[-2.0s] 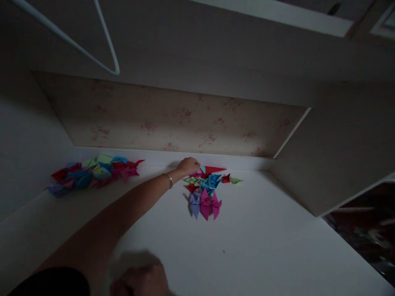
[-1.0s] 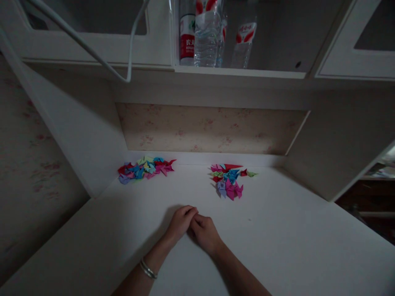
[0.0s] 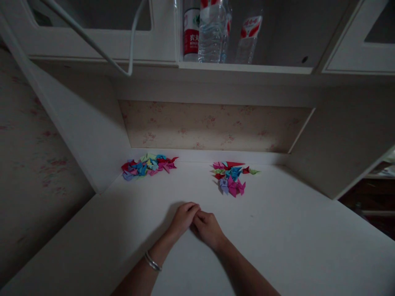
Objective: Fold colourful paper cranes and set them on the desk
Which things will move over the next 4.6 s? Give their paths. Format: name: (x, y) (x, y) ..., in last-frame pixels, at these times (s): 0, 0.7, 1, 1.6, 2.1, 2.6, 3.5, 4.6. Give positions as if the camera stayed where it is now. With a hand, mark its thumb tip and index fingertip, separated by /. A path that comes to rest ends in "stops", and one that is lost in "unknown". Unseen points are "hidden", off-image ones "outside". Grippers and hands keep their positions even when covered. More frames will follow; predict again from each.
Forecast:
magenta paper crane: (167, 166) (167, 166) (167, 166) (167, 166) (167, 166) (167, 166) (167, 166) (194, 182)
left hand: (198, 206)/(201, 211) (198, 205)/(201, 211) (199, 206)/(201, 211) (199, 206)/(201, 212) (198, 206)/(201, 212) (198, 206)/(202, 211) (193, 201)/(193, 209) (186, 194)/(187, 199)

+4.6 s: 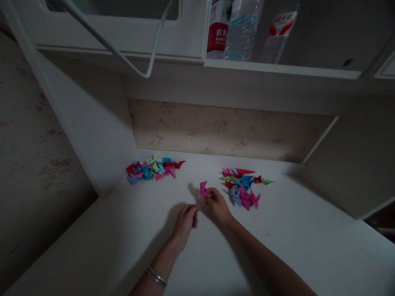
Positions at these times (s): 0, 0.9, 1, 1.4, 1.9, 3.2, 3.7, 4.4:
magenta paper crane: (204, 190) (216, 221) (215, 221) (215, 222) (215, 221) (216, 220) stops
left hand: (198, 206)/(198, 212) (207, 217)/(206, 215) (207, 217)/(206, 216) (206, 217)/(204, 210) (207, 217)/(204, 212) (211, 220)/(208, 224) (208, 217)/(206, 221) (210, 219)/(207, 224)
right hand: (206, 197)/(204, 194) (221, 218)/(219, 213) (221, 218)/(220, 213) (221, 218)/(219, 214) (223, 217)/(222, 213) (224, 217)/(222, 213) (221, 219)/(218, 223) (222, 218)/(220, 224)

